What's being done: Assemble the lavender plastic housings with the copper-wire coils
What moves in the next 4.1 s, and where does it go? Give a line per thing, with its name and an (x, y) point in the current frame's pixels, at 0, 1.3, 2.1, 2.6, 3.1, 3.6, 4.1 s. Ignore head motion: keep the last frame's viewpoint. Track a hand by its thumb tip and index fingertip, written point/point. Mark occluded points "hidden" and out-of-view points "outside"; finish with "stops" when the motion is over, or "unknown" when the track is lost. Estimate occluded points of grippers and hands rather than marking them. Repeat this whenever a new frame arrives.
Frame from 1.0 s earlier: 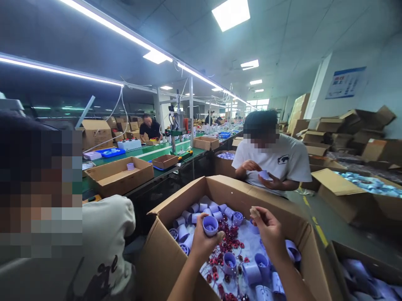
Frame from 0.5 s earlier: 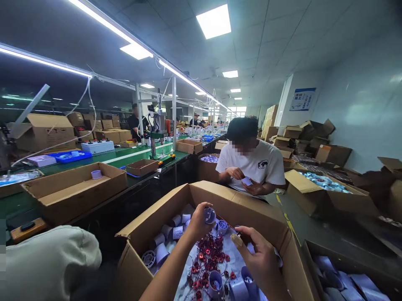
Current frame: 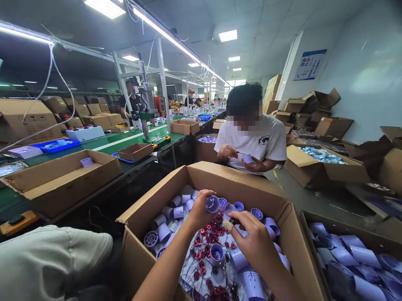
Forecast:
lavender plastic housing: (212, 204) (221, 215) (223, 224) (222, 226) (219, 222) (222, 226) (222, 222)
copper-wire coil: (231, 221) (227, 218) (223, 226) (221, 225) (219, 223) (222, 227) hidden
left hand: (216, 209)/(215, 196) (224, 216)/(221, 206) (229, 227)/(227, 216) (225, 228)/(232, 220) (229, 225)/(225, 215) (233, 231)/(230, 223) (226, 227)/(226, 220)
right hand: (228, 219)/(226, 218) (233, 220)/(224, 215) (234, 221)/(222, 227) (229, 222)/(217, 221) (230, 221)/(220, 224) (228, 227)/(216, 207) (221, 221)/(214, 207)

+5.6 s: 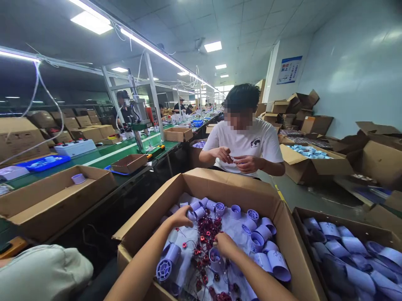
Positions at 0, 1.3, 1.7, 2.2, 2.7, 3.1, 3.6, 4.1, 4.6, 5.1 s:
lavender plastic housing: hidden hidden hidden hidden hidden (213, 218) (201, 210) (216, 225) (214, 217) (209, 211)
copper-wire coil: hidden (219, 220) (212, 220) (219, 227) (218, 226) (236, 223) (233, 236) (230, 229) (234, 231) (223, 236)
left hand: (190, 225)/(193, 212) (224, 222)/(222, 227) (220, 218)/(217, 225) (218, 228)/(222, 229) (220, 232)/(226, 226) (221, 232)/(214, 209) (200, 204)/(199, 199) (209, 211)/(219, 216) (209, 209)/(217, 211) (201, 201)/(209, 200)
right hand: (216, 243)/(218, 246) (226, 219)/(224, 218) (219, 230)/(213, 225) (220, 229)/(212, 221) (220, 231)/(213, 223) (233, 228)/(231, 217) (232, 241)/(226, 231) (230, 234)/(228, 223) (232, 237)/(229, 226) (224, 240)/(220, 231)

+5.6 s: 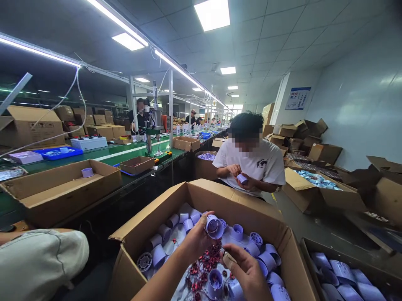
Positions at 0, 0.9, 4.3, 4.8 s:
lavender plastic housing: (214, 227) (224, 241) hidden hidden
left hand: (206, 214)/(215, 213) (220, 228)/(225, 235) unknown
right hand: (225, 257)/(219, 248) (226, 248)/(222, 240) unknown

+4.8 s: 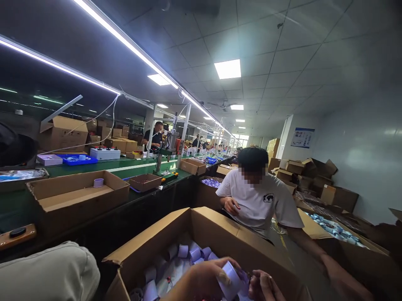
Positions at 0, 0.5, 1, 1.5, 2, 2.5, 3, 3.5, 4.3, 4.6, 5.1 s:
lavender plastic housing: (230, 280) (234, 300) outside (230, 296) (232, 298) (224, 259) (221, 256) (222, 265) (226, 267) (226, 270) (234, 285)
copper-wire coil: hidden (263, 289) (267, 289) (245, 282) (256, 283) (263, 295) (249, 300) outside (244, 292) (246, 293) (239, 292)
left hand: (227, 285)/(236, 272) outside/(242, 289) outside/(241, 300) outside/(242, 271) outside/(243, 266) (228, 275)/(223, 240) (218, 241)/(223, 242) (218, 241)/(226, 250) (225, 252)/(227, 255) (226, 252)/(228, 257) (235, 264)/(237, 267)

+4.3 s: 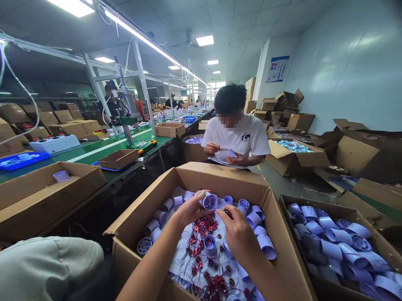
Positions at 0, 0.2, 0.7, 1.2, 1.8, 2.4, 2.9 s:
lavender plastic housing: (209, 201) (210, 203) (216, 210) (217, 210) (219, 209) (221, 208) (224, 214)
left hand: (207, 192)/(209, 193) (207, 191)/(211, 194) (215, 197)/(218, 198) unknown
right hand: (230, 219)/(215, 211) (231, 220)/(215, 211) (227, 218)/(216, 209) (225, 216)/(216, 213) (225, 213)/(222, 208) (224, 208)/(225, 204) (229, 217)/(222, 203)

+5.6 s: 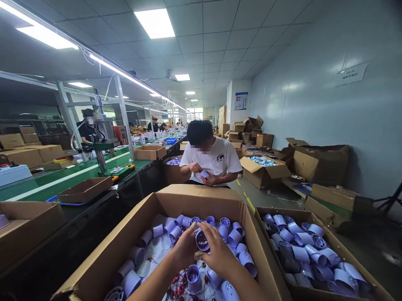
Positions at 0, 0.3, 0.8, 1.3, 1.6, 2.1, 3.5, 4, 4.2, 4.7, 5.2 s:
lavender plastic housing: (202, 240) (234, 245) hidden hidden hidden hidden hidden hidden hidden hidden hidden
copper-wire coil: (202, 242) (235, 246) hidden hidden hidden hidden hidden hidden hidden hidden hidden
left hand: (201, 223)/(208, 238) (200, 223)/(207, 232) (212, 239)/(212, 236) (212, 244)/(217, 248) (206, 236)/(211, 243) (209, 239)/(213, 243) (210, 243)/(214, 236) (213, 245)/(219, 236) (213, 244)/(214, 246) (210, 236)/(210, 245) (210, 245)/(214, 248)
right hand: (202, 254)/(195, 226) (225, 256)/(227, 231) (244, 226)/(244, 228) (216, 245)/(217, 250) (207, 243)/(214, 249) (209, 238)/(212, 236) (215, 233)/(213, 240) (211, 239)/(215, 221) (208, 243)/(212, 225) (207, 240)/(209, 237) (211, 245)/(217, 247)

